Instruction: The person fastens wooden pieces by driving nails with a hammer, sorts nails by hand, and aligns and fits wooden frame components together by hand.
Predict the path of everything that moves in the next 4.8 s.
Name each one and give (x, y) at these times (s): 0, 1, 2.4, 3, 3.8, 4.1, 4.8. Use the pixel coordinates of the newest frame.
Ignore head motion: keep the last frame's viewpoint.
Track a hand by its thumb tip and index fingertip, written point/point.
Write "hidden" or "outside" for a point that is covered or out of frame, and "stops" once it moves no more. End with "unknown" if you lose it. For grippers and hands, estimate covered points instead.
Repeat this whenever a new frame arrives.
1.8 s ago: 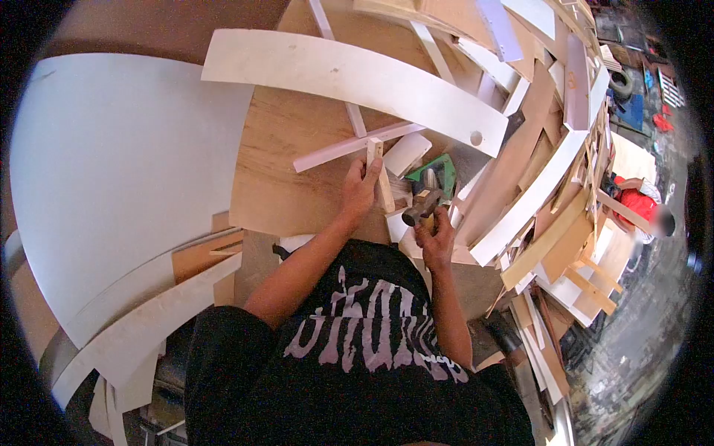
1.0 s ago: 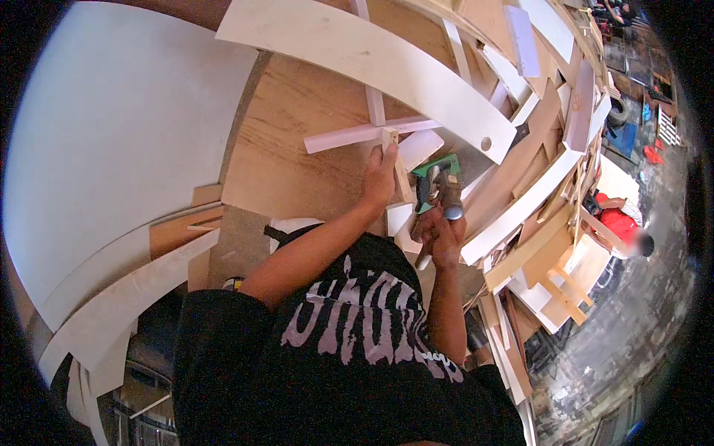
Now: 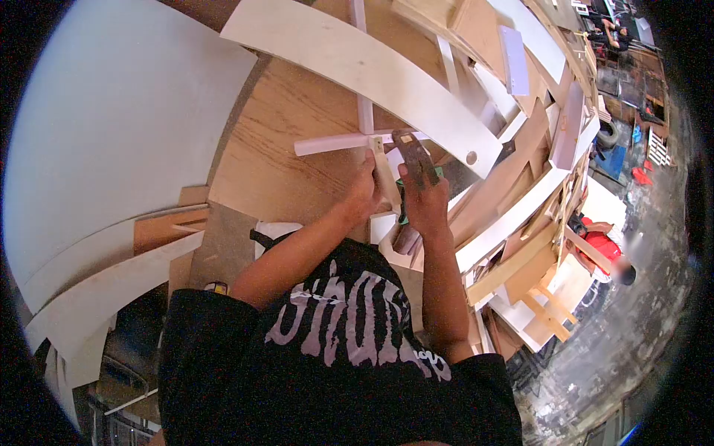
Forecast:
claw hammer with wooden handle: (415, 165) (401, 152) (413, 257) (398, 247) (364, 205) (391, 231) (388, 235)
pale wooden cross frame: (371, 138) (373, 140) (385, 151) stops
left hand: (366, 152)/(389, 155) (370, 148)/(391, 153) (322, 223)/(317, 219) (331, 203)/(328, 193) (367, 228)/(362, 222) (409, 262)/(409, 256) (477, 322)/(484, 318)
right hand: (401, 169)/(407, 165) (396, 165)/(396, 150) (407, 267)/(404, 267) (393, 258)/(386, 264) (381, 231)/(382, 220) (410, 270)/(416, 262) (471, 304)/(472, 302)

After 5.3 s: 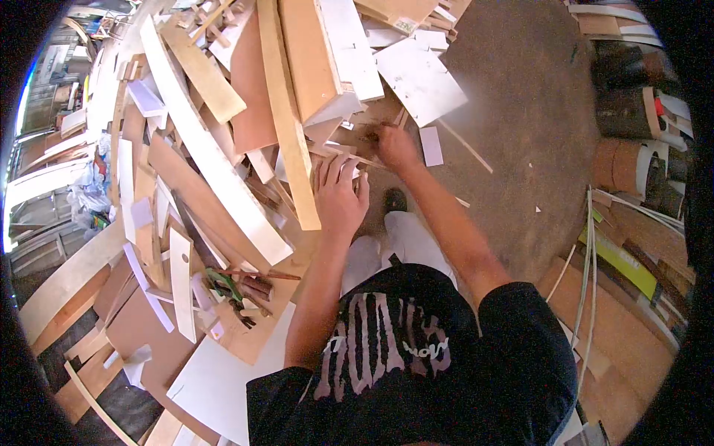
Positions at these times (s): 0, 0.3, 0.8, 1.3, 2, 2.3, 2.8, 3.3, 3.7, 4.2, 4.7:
claw hammer with wooden handle: (245, 313) (245, 313) (245, 313) (245, 313) (245, 313) (245, 313) (245, 313) (245, 313) (241, 316) (227, 311) (198, 303)
small metal nail: hidden hidden hidden hidden hidden (358, 177) (286, 290) (252, 368) (244, 373) (218, 342) (199, 315)
left hand: (362, 176)/(355, 160) (370, 173)/(360, 159) (370, 175)/(362, 162) (370, 183)/(364, 170) (372, 193)/(369, 182) (346, 220)/(342, 203) (280, 299)/(277, 289) (250, 373)/(248, 369) (243, 376)/(242, 372) (202, 337)/(199, 337) (202, 316)/(196, 317)
right hand: (378, 144)/(379, 136) (376, 135)/(373, 127) (379, 136)/(379, 136) (367, 123)/(371, 122) (370, 115)/(374, 108) (363, 181)/(362, 178) (295, 291)/(292, 282) (271, 307)/(265, 298) (255, 317)/(247, 307) (238, 320)/(239, 308) (206, 312)/(211, 306)

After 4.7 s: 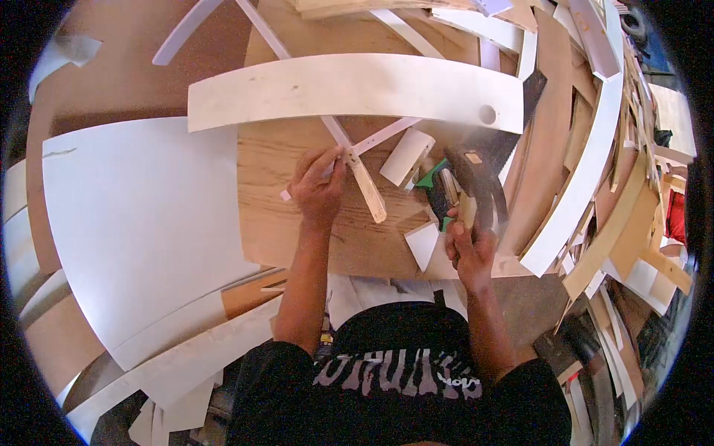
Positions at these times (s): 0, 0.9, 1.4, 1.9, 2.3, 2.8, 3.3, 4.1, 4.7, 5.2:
claw hammer with wooden handle: (473, 198) (460, 204) (435, 187) (401, 182) (412, 186) (396, 180) (416, 177) (440, 204) (405, 181) (398, 180)
left hand: (340, 158)/(336, 147) (342, 157)/(340, 149) (346, 159)/(342, 150) (343, 160)/(338, 152) (345, 157)/(342, 149) (345, 158)/(339, 150) (346, 159)/(342, 150) (350, 185)/(351, 183) (353, 162)/(379, 163) (347, 159)/(377, 143)
right hand: (458, 222)/(452, 213) (442, 230)/(444, 220) (419, 220)/(427, 208) (393, 216)/(391, 189) (414, 215)/(415, 203) (398, 209)/(402, 193) (408, 212)/(413, 208) (430, 231)/(435, 236) (399, 212)/(411, 186) (396, 210)/(401, 185)

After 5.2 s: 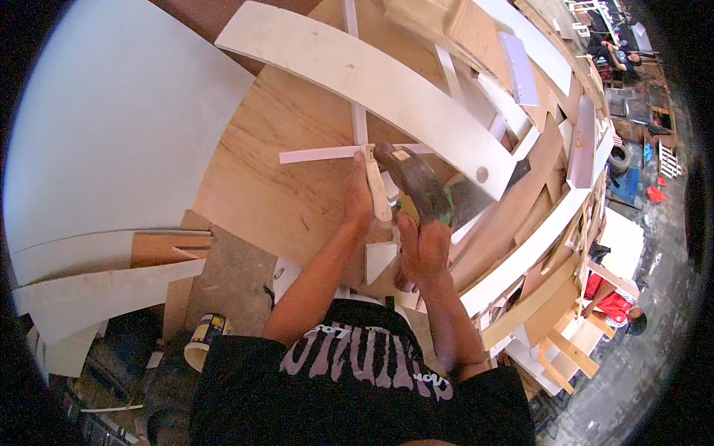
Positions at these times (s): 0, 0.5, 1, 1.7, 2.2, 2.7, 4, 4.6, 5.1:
claw hammer with wooden handle: (413, 192) (406, 183) (426, 200) (393, 186) (415, 198) (412, 117) (420, 226) (448, 328) (475, 294)
left hand: (356, 153)/(386, 154) (357, 155)/(386, 154) (355, 155)/(382, 162) (353, 157)/(384, 162) (357, 155)/(389, 159) (354, 153)/(386, 154) (334, 213)/(343, 219) (411, 303)/(404, 300) (445, 316)/(441, 308)
right hand: (399, 217)/(407, 198) (399, 212)/(406, 188) (411, 226)/(414, 210) (412, 204)/(419, 175) (422, 212)/(431, 187) (387, 150)/(397, 142) (397, 247)/(412, 241) (430, 335)/(443, 333) (449, 300)/(463, 290)

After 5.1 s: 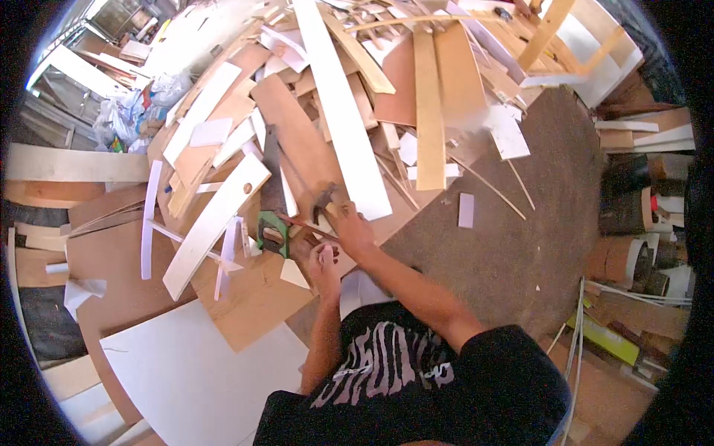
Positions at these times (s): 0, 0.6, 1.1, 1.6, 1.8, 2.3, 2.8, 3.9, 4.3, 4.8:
left hand: (330, 248)/(331, 246) (403, 200)/(402, 194) (564, 174)/(563, 172) (577, 135)/(575, 135) (587, 114)/(586, 113) (560, 90)/(558, 90) (564, 77)/(562, 78) (499, 30)/(494, 30) (494, 39)/(491, 38) (494, 36)/(491, 36)
right hand: (340, 232)/(339, 214) (421, 237)/(416, 224) (575, 207)/(571, 201) (595, 161)/(590, 157) (601, 143)/(597, 141) (578, 93)/(574, 93) (564, 62)/(560, 64) (503, 7)/(499, 6) outside (472, 2)/(467, 3)

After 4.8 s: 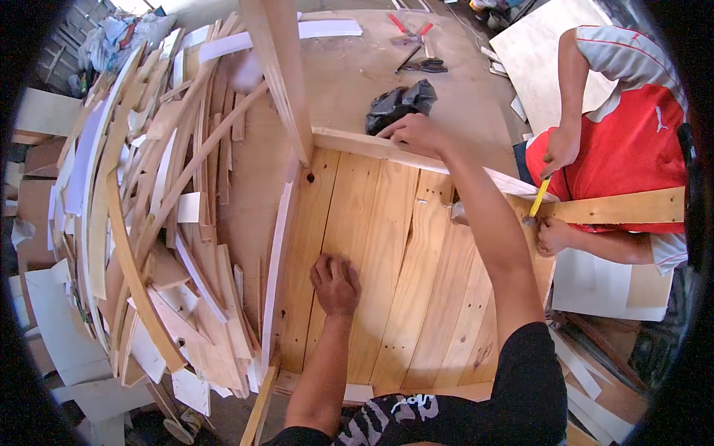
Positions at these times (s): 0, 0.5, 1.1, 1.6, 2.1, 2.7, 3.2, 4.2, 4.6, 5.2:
handful of nails: hidden hidden hidden hidden hidden hidden (445, 147) outside outside outside
left hand: (347, 265)/(339, 259) (348, 266)/(339, 261) (349, 267)/(340, 260) (347, 266)/(337, 259) (348, 266)/(338, 260) (347, 266)/(338, 260) (350, 267)/(338, 260) outside outside (163, 444)/(163, 438)
right hand: (395, 141)/(381, 138) (392, 115)/(391, 108) (397, 116)/(395, 103) (400, 117)/(397, 112) (402, 122)/(404, 116) (409, 101)/(418, 99) (451, 140)/(449, 139) outside outside outside

